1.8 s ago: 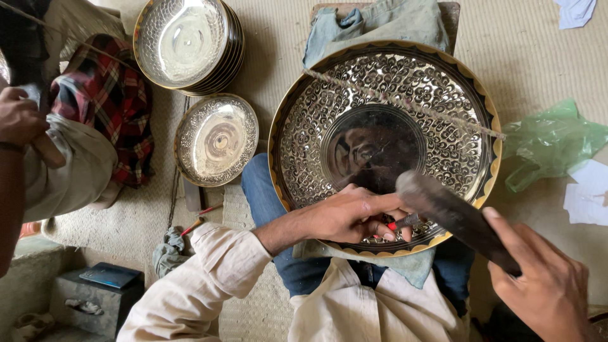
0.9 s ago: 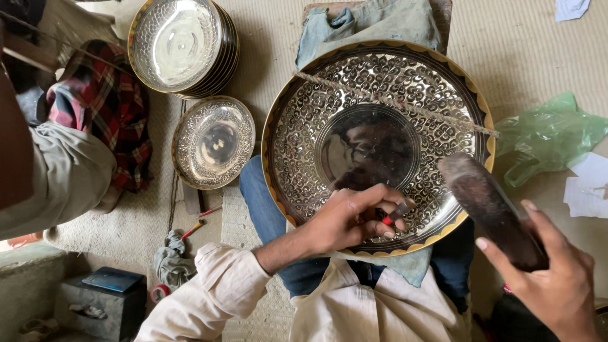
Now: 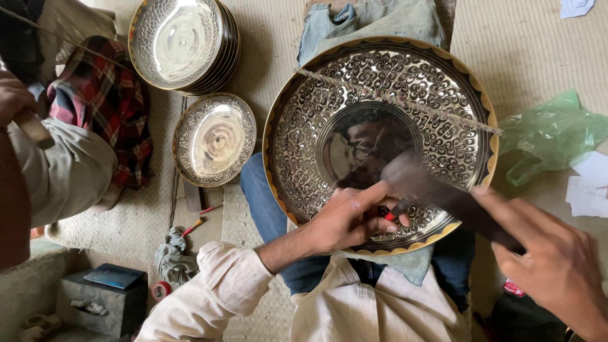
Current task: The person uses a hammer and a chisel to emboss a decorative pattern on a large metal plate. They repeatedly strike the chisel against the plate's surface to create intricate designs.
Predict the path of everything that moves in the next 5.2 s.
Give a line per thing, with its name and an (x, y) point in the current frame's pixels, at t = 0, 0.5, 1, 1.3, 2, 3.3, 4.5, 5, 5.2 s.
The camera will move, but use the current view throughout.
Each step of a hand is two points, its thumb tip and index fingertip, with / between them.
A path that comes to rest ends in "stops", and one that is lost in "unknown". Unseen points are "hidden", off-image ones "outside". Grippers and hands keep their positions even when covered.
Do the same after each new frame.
dark wooden mallet stick: (452, 202) (466, 193) (495, 182) (455, 203) (534, 249) (471, 248) (531, 234) (546, 237) (556, 243)
metal chisel with red band: (396, 211) (397, 210) (397, 209) (397, 212) (397, 221) (404, 234) (409, 232) (404, 193) (412, 215)
left hand: (393, 223)/(408, 198) (391, 221)/(408, 195) (392, 225)/(407, 197) (389, 223)/(408, 199) (387, 231)/(419, 208) (378, 238)/(422, 229) (379, 236)/(427, 225) (395, 209)/(420, 183) (392, 219)/(428, 207)
right hand: (496, 244)/(486, 189) (489, 240)/(498, 174) (480, 238)/(508, 175) (496, 239)/(491, 187) (456, 248)/(475, 239) (500, 286)/(500, 246) (496, 268)/(523, 235) (465, 250)/(513, 226) (482, 265)/(526, 256)

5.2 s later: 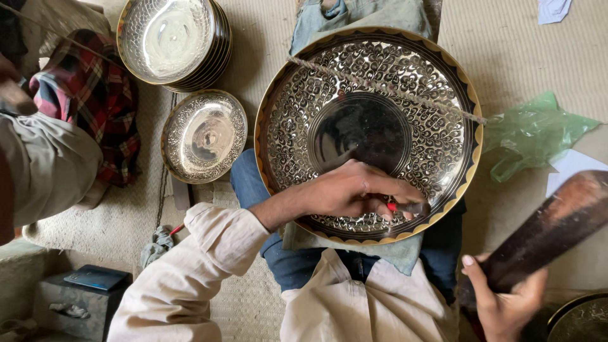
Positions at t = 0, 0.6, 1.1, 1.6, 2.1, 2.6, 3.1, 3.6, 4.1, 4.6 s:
dark wooden mallet stick: (541, 237) (506, 242) (469, 231) (513, 231) (542, 241) (458, 205) (468, 179) (432, 180) (455, 168) (434, 191)
metal chisel with red band: (406, 207) (406, 214) (405, 215) (408, 217) (408, 212) (355, 193) (369, 194) stops
left hand: (387, 212)/(422, 199) (376, 211)/(427, 206) (372, 212)/(426, 209) (376, 214)/(428, 210) (382, 213)/(428, 202) (359, 204)/(356, 171) (366, 206)/(373, 183) (367, 205)/(374, 177) (367, 206)/(375, 177) (361, 208)/(378, 177)
right hand: (472, 259)/(513, 250) (476, 259)/(506, 244) (492, 262)/(508, 228) (499, 265)/(543, 224) (491, 251)/(519, 242) (471, 232)/(493, 193) (489, 215)/(524, 157) (475, 222)/(455, 162) (480, 213)/(483, 138) (495, 227)/(456, 174)

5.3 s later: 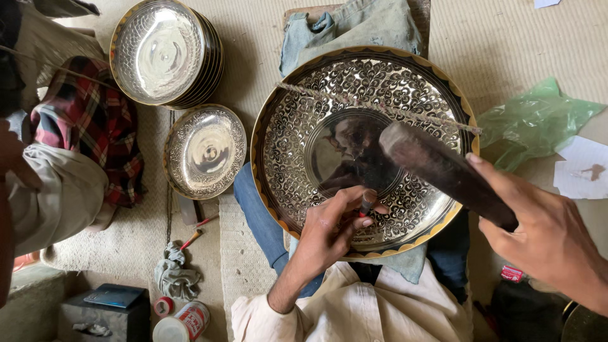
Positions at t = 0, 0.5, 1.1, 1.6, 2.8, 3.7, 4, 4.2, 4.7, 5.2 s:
dark wooden mallet stick: (449, 175) (435, 191) (437, 183) (425, 191) (434, 182) (516, 203) (540, 249) (542, 277) (459, 249) (516, 262)
metal chisel with red band: (366, 205) (358, 199) (365, 201) (362, 207) (368, 203) (354, 189) (396, 214) (394, 230) (394, 239) (398, 240)
left hand: (357, 218)/(370, 191) (361, 208)/(359, 183) (362, 210)/(369, 189) (365, 210)/(367, 197) (368, 210)/(373, 188) (360, 204)/(363, 176) (383, 225)/(412, 200) (376, 232)/(415, 226) (375, 242)/(415, 235) (373, 241)/(413, 236)
right hand: (484, 214)/(477, 149) (495, 224)/(459, 171) (485, 215)/(475, 167) (494, 211)/(442, 177) (491, 215)/(460, 164) (482, 243)/(510, 193) (461, 259)/(508, 231) (477, 279)/(496, 281) (465, 273)/(486, 262) (475, 273)/(512, 253)

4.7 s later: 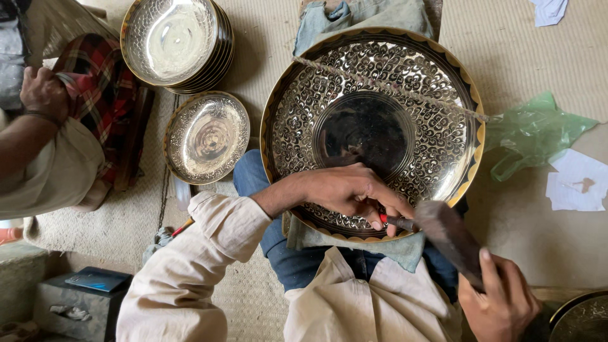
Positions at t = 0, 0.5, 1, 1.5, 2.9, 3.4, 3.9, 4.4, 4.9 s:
dark wooden mallet stick: (456, 242) (512, 252) (453, 241) (512, 249) (481, 230) (516, 240) (516, 203) (468, 172) (443, 178)
metal chisel with red band: (396, 221) (399, 223) (394, 222) (402, 224) hidden hidden (373, 175) (375, 178) (373, 181)
left hand: (377, 225)/(417, 217) (374, 224)/(414, 219) (367, 219)/(413, 220) (361, 216)/(416, 218) (246, 328)/(247, 324) (328, 211)/(327, 203) (373, 188)/(377, 159) (371, 189)/(381, 160) (371, 189)/(382, 161)
right hand: (460, 267)/(482, 254) (471, 264)/(509, 243) (492, 269)/(491, 238) (486, 270)/(521, 242) (457, 259)/(489, 227) (455, 252)/(481, 245) (470, 234)/(502, 218) (498, 208)/(523, 170) (482, 212)/(484, 152)

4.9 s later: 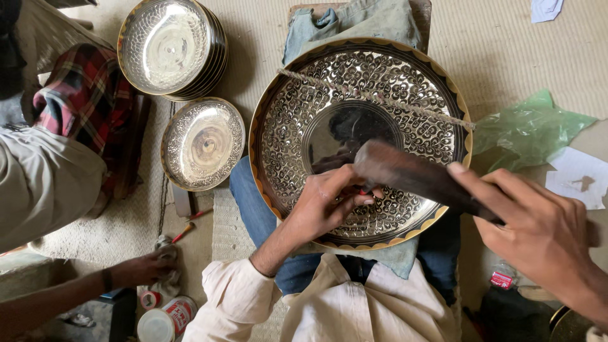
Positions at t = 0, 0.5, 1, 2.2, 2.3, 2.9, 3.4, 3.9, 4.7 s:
dark wooden mallet stick: (437, 182) (460, 161) (441, 186) (570, 182) (447, 179) (452, 173) (439, 191) (465, 168) (440, 189)
metal chisel with red band: (366, 189) (369, 186) (366, 192) (371, 189) (370, 190) (371, 191) (368, 195) (373, 191) (343, 183)
left hand: (365, 196)/(374, 168) (365, 198)/(376, 171) (359, 199)/(377, 174) (358, 199)/(376, 176) (362, 199)/(378, 180) (356, 201)/(376, 181) (357, 203)/(377, 179) (359, 205)/(380, 180) (351, 195)/(346, 174)
right hand: (477, 216)/(476, 157) (472, 210)/(483, 148) (478, 211)/(468, 158) (486, 205)/(499, 196) (483, 215)/(470, 186) (475, 220)/(464, 167) (474, 218)/(472, 160) (480, 214)/(480, 156) (490, 214)/(453, 167)

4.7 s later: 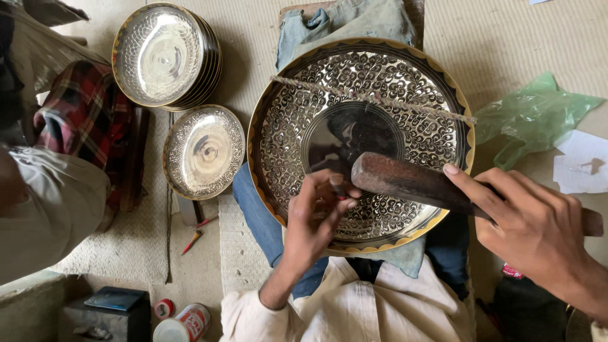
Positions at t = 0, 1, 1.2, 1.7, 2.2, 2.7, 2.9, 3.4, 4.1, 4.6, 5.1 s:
dark wooden mallet stick: (439, 187) (435, 162) (436, 163) (431, 188) (434, 166) (445, 159) (432, 163) (434, 184) (422, 187) (404, 171) (406, 170)
metal chisel with red band: (339, 188) (355, 194) (355, 194) (354, 200) (356, 194) (350, 192) (355, 195) (333, 199) (338, 207) (338, 197) (339, 195)
left hand: (348, 199)/(342, 179) (357, 204)/(357, 184) (357, 205)/(358, 185) (355, 204)/(360, 182) (356, 205)/(360, 183) (354, 201)/(356, 182) (357, 204)/(357, 187) (344, 210)/(329, 189) (347, 211)/(334, 194) (347, 211)/(336, 192) (349, 209)/(339, 193)
right hand: (492, 210)/(449, 165) (478, 207)/(449, 155) (475, 211)/(448, 155) (481, 205)/(451, 159) (478, 207)/(452, 155) (478, 204)/(464, 147) (485, 206)/(449, 158) (494, 199)/(435, 165) (473, 198)/(416, 155) (475, 199)/(422, 143) (478, 198)/(421, 155)

